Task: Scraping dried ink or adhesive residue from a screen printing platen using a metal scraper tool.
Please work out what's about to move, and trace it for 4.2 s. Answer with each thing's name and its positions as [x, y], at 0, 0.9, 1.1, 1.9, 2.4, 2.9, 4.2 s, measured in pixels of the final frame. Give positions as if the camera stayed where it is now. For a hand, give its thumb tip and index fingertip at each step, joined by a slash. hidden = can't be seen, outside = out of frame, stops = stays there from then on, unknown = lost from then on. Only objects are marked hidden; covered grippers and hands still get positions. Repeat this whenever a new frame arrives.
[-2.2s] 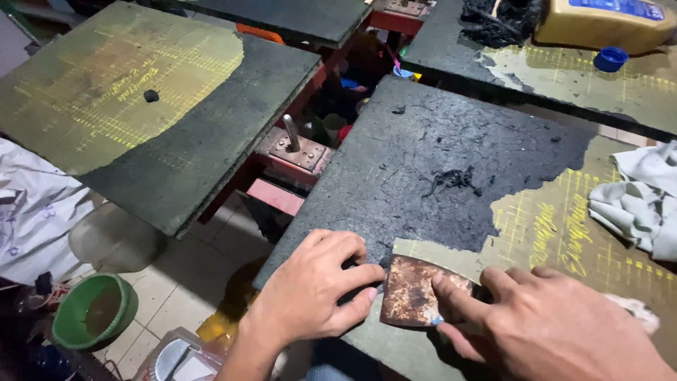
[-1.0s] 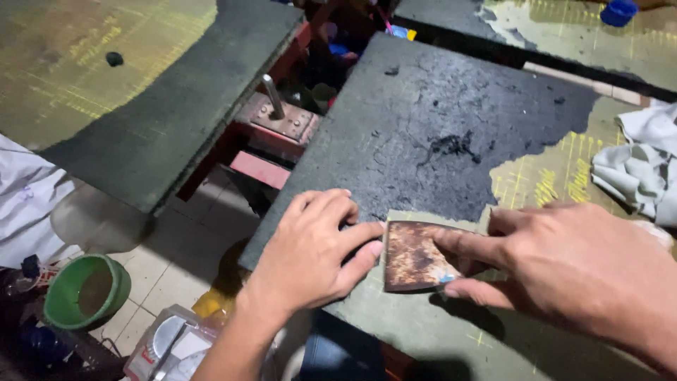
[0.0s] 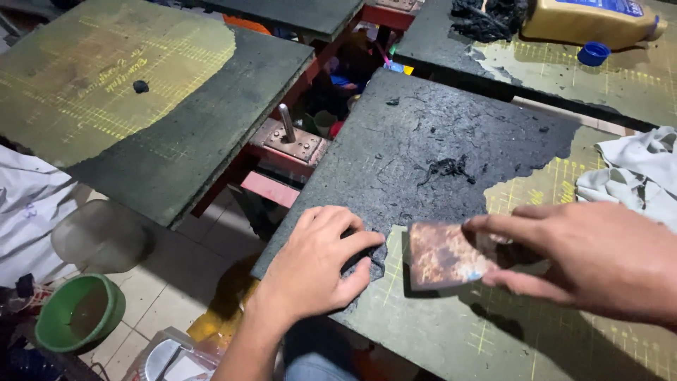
rusty metal scraper with wrapped handle: [463, 254] [436, 281] [437, 272] [429, 267] [433, 273] [430, 272] [427, 282]
left hand: [368, 261]/[380, 242] [375, 285]/[387, 268] [371, 287]/[385, 272] [376, 293]/[389, 270] [370, 271]/[368, 265] [373, 264]/[372, 266] [376, 265]/[368, 269]
right hand: [481, 281]/[462, 222] [456, 310]/[423, 279] [468, 297]/[424, 270] [474, 301]/[415, 262] [461, 308]/[422, 278] [482, 326]/[446, 287] [454, 323]/[428, 289]

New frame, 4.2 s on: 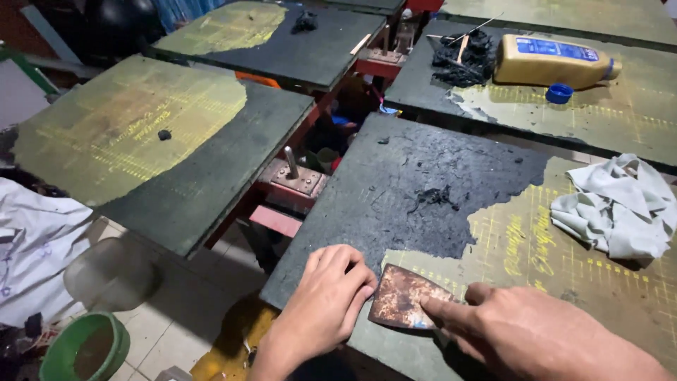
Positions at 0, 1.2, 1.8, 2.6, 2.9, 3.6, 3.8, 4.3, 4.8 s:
rusty metal scraper with wrapped handle: [421, 301] [419, 303] [408, 291] [440, 299] [429, 302] [420, 299] [418, 296] [419, 288] [411, 283]
left hand: [372, 285]/[366, 289] [363, 276]/[366, 278] [361, 277]/[369, 245] [359, 321]/[353, 296] [369, 310]/[383, 300] [381, 326]/[378, 266] [381, 322]/[381, 267] [407, 335]/[379, 251] [407, 338]/[378, 250]
right hand: [447, 338]/[423, 308] [442, 339]/[430, 319] [438, 327]/[415, 301] [487, 337]/[441, 288] [470, 343]/[436, 302] [467, 333]/[419, 298] [469, 320]/[425, 295] [447, 320]/[436, 293] [443, 315]/[415, 274]

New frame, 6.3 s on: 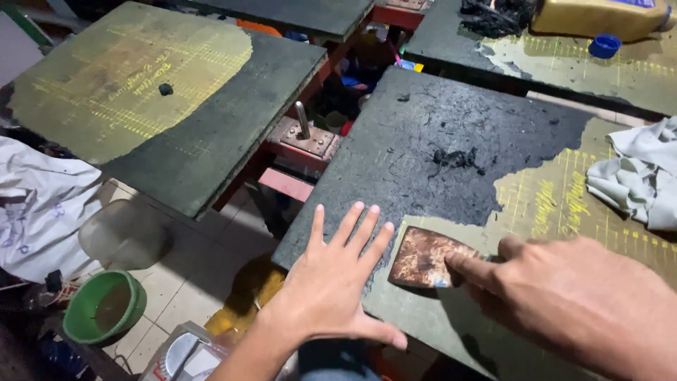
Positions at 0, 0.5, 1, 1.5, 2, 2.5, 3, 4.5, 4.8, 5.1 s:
rusty metal scraper with wrapped handle: [440, 260] [434, 258] [441, 252] [437, 251] [437, 263] [422, 255] [435, 256] [439, 259] [437, 257] [442, 261]
left hand: [404, 346]/[389, 224] [399, 352]/[390, 224] [412, 309]/[399, 208] [412, 311]/[400, 208] [408, 319]/[386, 225] [409, 312]/[387, 228] [404, 321]/[390, 240] [396, 345]/[389, 238] [396, 342]/[390, 237] [389, 353]/[374, 223]
right hand: [480, 290]/[455, 261] [478, 294]/[442, 254] [482, 284]/[466, 261] [472, 280]/[447, 248] [501, 307]/[436, 252] [477, 291]/[429, 254] [483, 290]/[443, 252] [469, 288]/[454, 261] [478, 287]/[468, 271] [493, 304]/[460, 260]

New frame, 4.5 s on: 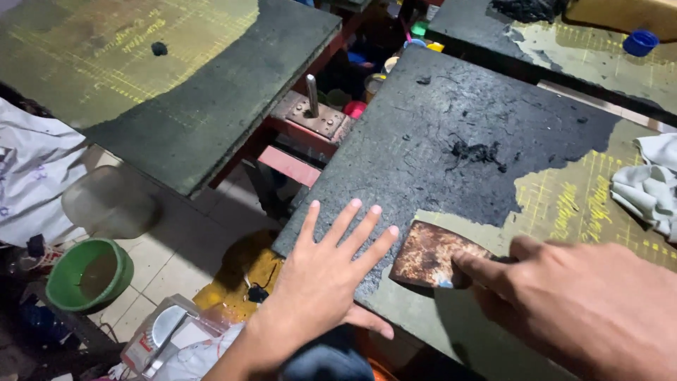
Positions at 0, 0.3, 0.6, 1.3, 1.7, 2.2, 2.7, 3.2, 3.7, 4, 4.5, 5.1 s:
rusty metal scraper with wrapped handle: [446, 257] [445, 255] [448, 259] [445, 258] [443, 260] [464, 252] [447, 246] [467, 270] [449, 243] [447, 241] [465, 251] [446, 249]
left hand: [394, 342]/[395, 231] [394, 339]/[396, 231] [389, 354]/[383, 216] [411, 347]/[395, 234] [408, 347]/[394, 235] [394, 261]/[400, 216] [402, 266]/[410, 216] [407, 253]/[412, 190] [409, 230]/[420, 199] [409, 231]/[421, 199] [396, 262]/[407, 219] [401, 268]/[409, 229]
right hand: [477, 291]/[461, 260] [488, 291]/[476, 272] [499, 307]/[467, 259] [485, 309]/[457, 250] [467, 304]/[462, 268] [505, 291]/[492, 266] [488, 278]/[457, 247] [505, 319]/[483, 266] [480, 279]/[453, 238] [475, 278]/[461, 237] [497, 287]/[474, 253] [478, 291]/[456, 247]

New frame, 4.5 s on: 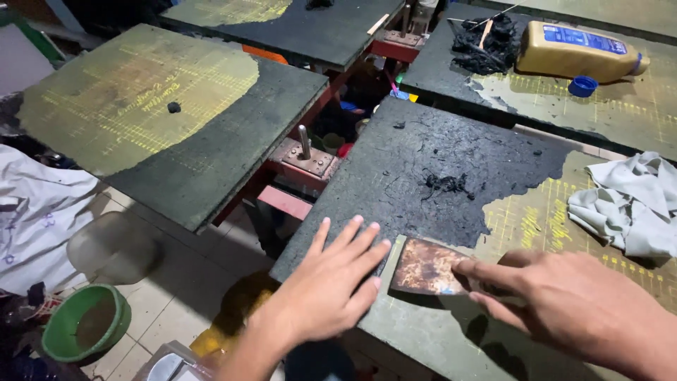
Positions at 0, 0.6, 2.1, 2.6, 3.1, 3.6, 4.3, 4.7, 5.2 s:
rusty metal scraper with wrapped handle: [444, 269] [428, 269] [422, 279] [443, 289] [426, 280] [427, 277] [439, 289] [426, 290] [439, 273]
left hand: [381, 279]/[391, 242] [386, 285]/[394, 252] [395, 328]/[382, 258] [369, 259]/[370, 218] [397, 291]/[396, 249] [365, 271]/[374, 228] [383, 271]/[379, 228] [371, 265]/[379, 226] [392, 294]/[394, 252]
right hand: [473, 299]/[453, 271] [458, 306]/[437, 267] [460, 306]/[434, 276] [485, 329]/[459, 287] [467, 338]/[436, 282] [453, 304]/[437, 282] [485, 324]/[452, 289] [490, 336]/[437, 287] [482, 313]/[463, 273]

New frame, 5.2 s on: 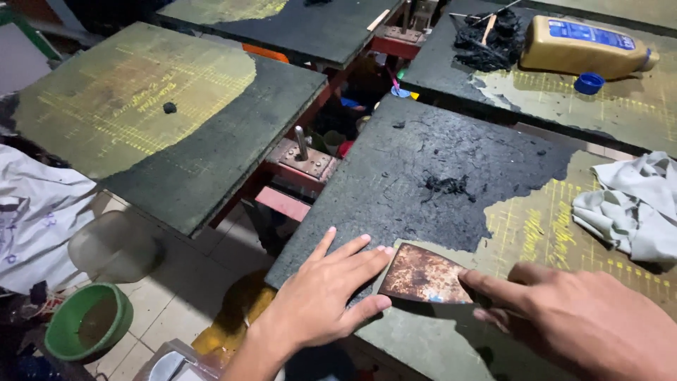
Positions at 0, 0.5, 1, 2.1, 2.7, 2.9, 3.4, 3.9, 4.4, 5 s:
rusty metal scraper with wrapped handle: [438, 277] [431, 271] [428, 271] [427, 302] [429, 279] [427, 281] [452, 279] [441, 265] [437, 211] [431, 194]
left hand: [388, 301]/[390, 256] [414, 284]/[397, 236] [411, 283]/[394, 237] [379, 279]/[381, 238] [382, 255]/[408, 229] [390, 254]/[404, 234] [373, 283]/[388, 253] [379, 286]/[387, 250] [390, 241]/[404, 245] [389, 286]/[390, 246]
right hand: [482, 318]/[462, 276] [471, 305]/[453, 269] [478, 314]/[447, 260] [475, 338]/[457, 296] [466, 333]/[455, 278] [457, 331]/[450, 281] [510, 301]/[489, 260] [487, 282]/[476, 240] [581, 131]/[522, 121] [442, 107]/[436, 106]

